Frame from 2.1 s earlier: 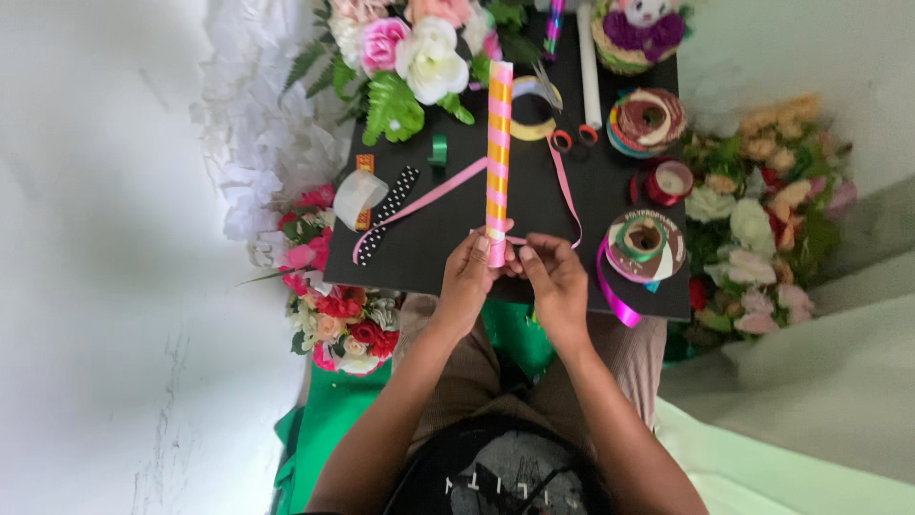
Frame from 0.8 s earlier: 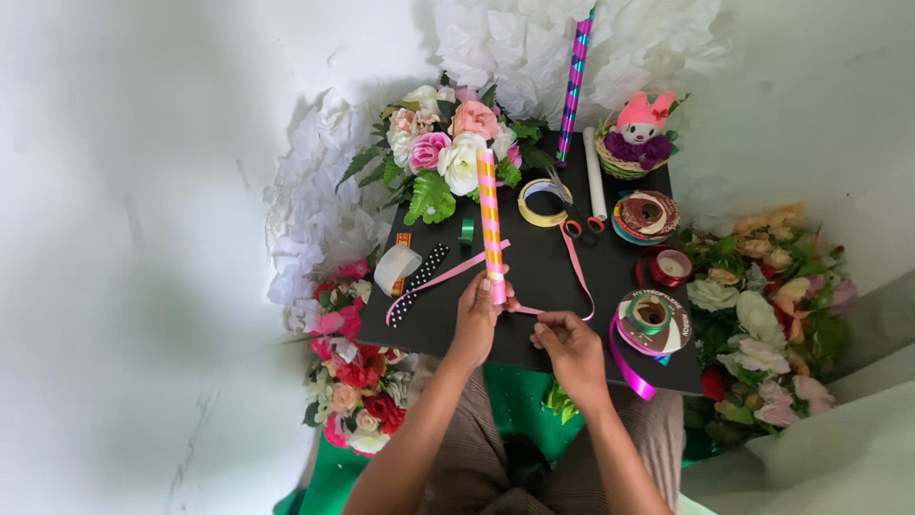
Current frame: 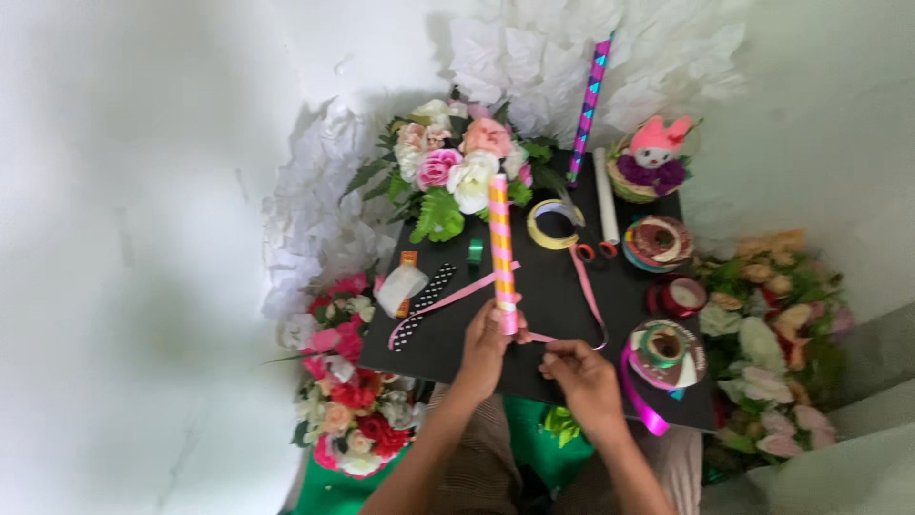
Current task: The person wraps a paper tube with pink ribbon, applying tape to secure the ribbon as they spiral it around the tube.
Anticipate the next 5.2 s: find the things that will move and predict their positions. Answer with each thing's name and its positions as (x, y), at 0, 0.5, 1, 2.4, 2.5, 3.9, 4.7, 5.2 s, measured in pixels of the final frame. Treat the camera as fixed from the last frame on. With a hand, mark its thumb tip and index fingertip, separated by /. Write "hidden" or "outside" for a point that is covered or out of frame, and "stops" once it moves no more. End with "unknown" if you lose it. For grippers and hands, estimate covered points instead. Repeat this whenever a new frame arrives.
pink and orange striped paper tube: (503, 255) (485, 217) (489, 217) (504, 225) (502, 230) (456, 305) (476, 317) (479, 313)
pink ribbon: (509, 323) (484, 292) (489, 291) hidden hidden (564, 352) (534, 324) (532, 316)
left hand: (495, 310)/(520, 299) (472, 276)/(498, 266) (476, 273)/(503, 265) (501, 286)/(527, 292) (501, 290)/(521, 292) (498, 321)/(477, 306) (522, 335)/(499, 320) (522, 324)/(498, 311)
right hand: (549, 357)/(547, 350) (521, 335)/(520, 325) (521, 335)/(522, 326) (510, 283)/(515, 268) (517, 288)/(523, 272) (599, 344)/(591, 285) (542, 312)/(523, 309) (543, 319)/(531, 317)

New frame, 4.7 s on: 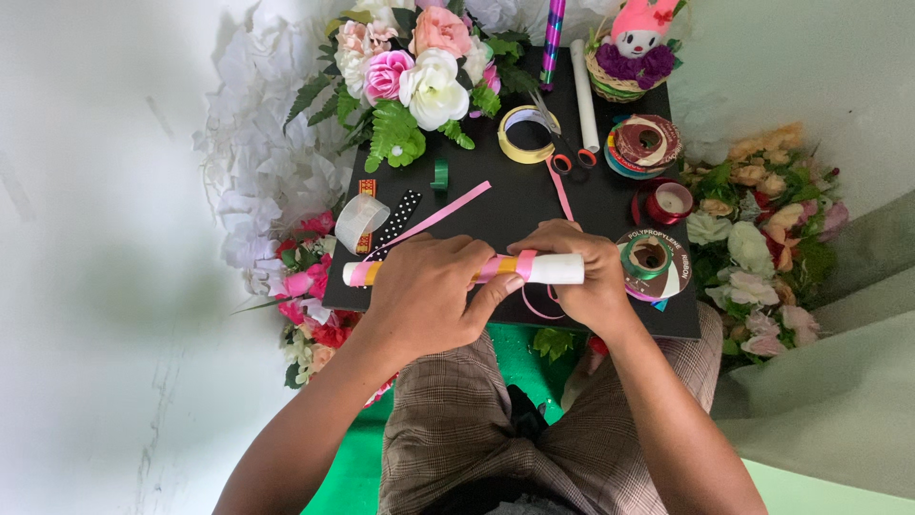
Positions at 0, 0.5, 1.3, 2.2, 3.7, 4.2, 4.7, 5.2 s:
pink and orange striped paper tube: (463, 270) (465, 266) (480, 257) (480, 257) (489, 285) (484, 278) (486, 266) (488, 264)
pink ribbon: (526, 266) (523, 259) (516, 253) (507, 243) (528, 246) (527, 261) (528, 262) (548, 286)
left hand: (514, 278)/(489, 269) (512, 266)/(486, 261) (498, 243)/(515, 230) (498, 237)/(512, 259) (523, 263)/(516, 285) (523, 273)/(513, 275) (521, 252)/(513, 262) (528, 250)/(519, 254)
right hand: (533, 253)/(512, 254) (537, 262)/(524, 261) (529, 257)/(519, 268) (534, 234)/(531, 247) (531, 223)/(516, 231) (528, 250)/(515, 260) (533, 259)/(523, 278) (540, 270)/(531, 292)

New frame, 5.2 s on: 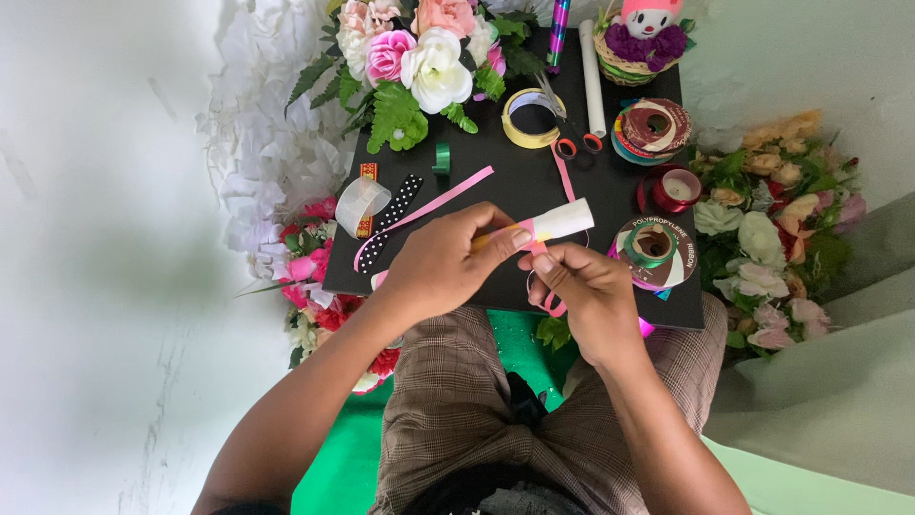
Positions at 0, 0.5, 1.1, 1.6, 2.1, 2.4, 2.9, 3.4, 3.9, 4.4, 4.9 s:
pink and orange striped paper tube: (483, 246) (485, 241) (475, 242) (490, 268) (493, 281) (496, 293) (505, 296) (495, 285) (479, 252) (470, 236) (483, 244)
pink ribbon: (543, 269) (551, 262) (573, 260) (606, 252) (597, 215) (595, 212) (575, 255) (566, 235) (548, 252) (552, 266) (574, 279)
left hand: (523, 232)/(516, 237) (527, 233)/(521, 214) (523, 233)/(517, 218) (541, 267)/(527, 248) (556, 283)/(535, 269) (562, 301)/(541, 284) (556, 313)/(555, 282) (548, 295)/(552, 253) (509, 248)/(520, 223) (505, 213)/(514, 197) (530, 238)/(530, 213)
right hand: (536, 253)/(526, 276) (553, 252)/(537, 271) (588, 263)/(567, 273) (617, 218)/(583, 218) (601, 190)/(571, 190) (621, 213)/(571, 193) (567, 229)/(559, 223) (568, 224)/(559, 222) (555, 260)/(549, 262) (571, 310)/(565, 314) (587, 323)/(579, 333)

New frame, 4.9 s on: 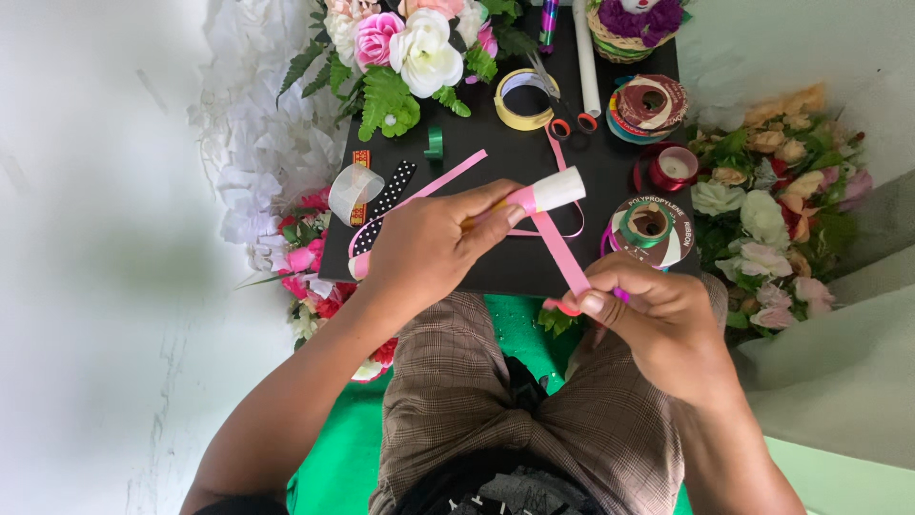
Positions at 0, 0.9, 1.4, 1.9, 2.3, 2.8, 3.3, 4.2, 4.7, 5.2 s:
pink and orange striped paper tube: (469, 223) (481, 251) (482, 266) (491, 284) (494, 289) (483, 270) (476, 251) (482, 252) (482, 261) (484, 270)
pink ribbon: (562, 256) (587, 258) (593, 233) (590, 233) (583, 246) (559, 261) (576, 280) (588, 280) (601, 273) (593, 268)
left hand: (515, 214)/(517, 190) (542, 249)/(534, 225) (540, 266)/(537, 243) (552, 289)/(543, 268) (552, 295)/(545, 275) (529, 272)/(539, 241) (522, 242)/(527, 220) (533, 247)/(534, 218) (533, 260)/(532, 236) (534, 274)/(537, 243)
right hand: (576, 299)/(568, 310) (592, 230)/(575, 229) (611, 222)/(573, 212) (601, 229)/(569, 204) (571, 240)/(568, 233) (585, 254)/(570, 250) (574, 298)/(572, 306) (587, 275)/(574, 298) (594, 255)/(582, 273) (585, 245)/(573, 257)

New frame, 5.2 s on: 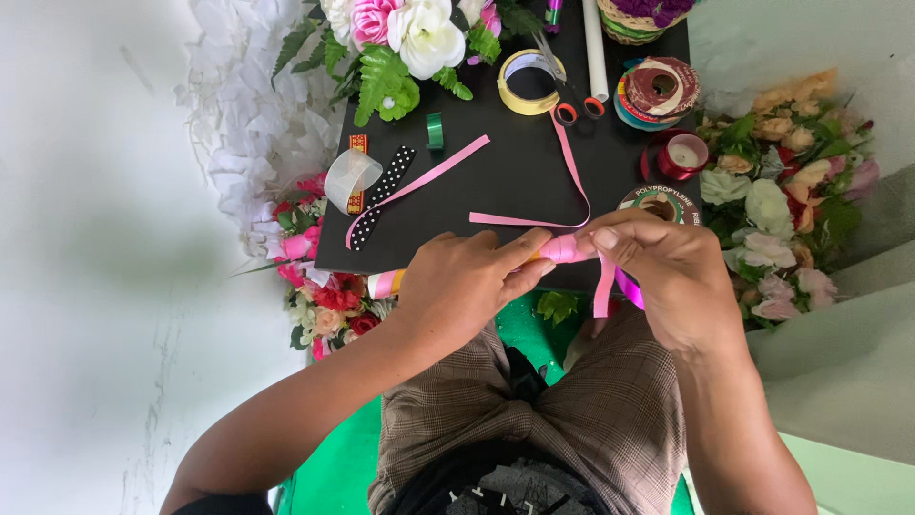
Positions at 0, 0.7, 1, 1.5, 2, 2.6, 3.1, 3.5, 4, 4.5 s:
pink and orange striped paper tube: (489, 265) (495, 280) (495, 286) (495, 283) (485, 255) (474, 233) (472, 235) (482, 254) (485, 271) (487, 275)
pink ribbon: (603, 263) (605, 250) (608, 236) (592, 251) (581, 261) (583, 249) (585, 239) (599, 229) (588, 219) (586, 232)
left hand: (542, 269)/(545, 236) (549, 290)/(554, 259) (550, 294)/(558, 262) (551, 284)/(559, 252) (533, 252)/(536, 218) (519, 227)/(522, 197) (521, 220)/(522, 200) (528, 252)/(533, 230) (532, 272)/(540, 245) (536, 280)/(544, 252)
right hand: (595, 239)/(583, 252) (618, 227)/(571, 243) (608, 261)/(576, 244) (581, 262)/(575, 254) (581, 267)/(571, 271) (599, 272)/(593, 303) (603, 255)/(591, 273) (606, 220)/(598, 238) (613, 231)/(582, 215) (591, 238)/(579, 226)

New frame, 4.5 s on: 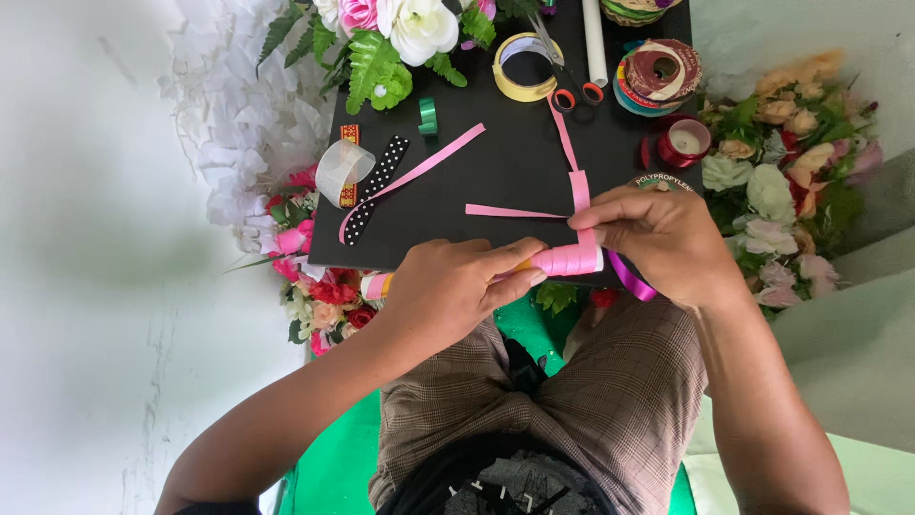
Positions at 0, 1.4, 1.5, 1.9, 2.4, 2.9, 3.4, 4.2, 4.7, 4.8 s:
pink and orange striped paper tube: (483, 272) (493, 260) (493, 259) (490, 254) (494, 258) (493, 258) (493, 261) (490, 264) stops
pink ribbon: (585, 225) (588, 248) (589, 246) (574, 225) (575, 227) (576, 226) (580, 229) (576, 235) (573, 244) (572, 245)
left hand: (533, 276)/(541, 246) (524, 253)/(539, 227) (525, 252)/(540, 224) (529, 246)/(532, 218) (538, 251)/(540, 225) (534, 251)/(535, 222) (540, 254)/(541, 224) (541, 259)/(544, 228) (539, 264)/(540, 234) (537, 264)/(540, 236)
right hand: (591, 231)/(578, 218) (596, 252)/(585, 254) (598, 246)/(587, 249) (591, 238)/(593, 243) (595, 235)/(599, 243) (598, 244)/(593, 235) (589, 245)/(603, 237) (599, 233)/(619, 235) (596, 244)/(612, 238) (595, 247)/(604, 229)

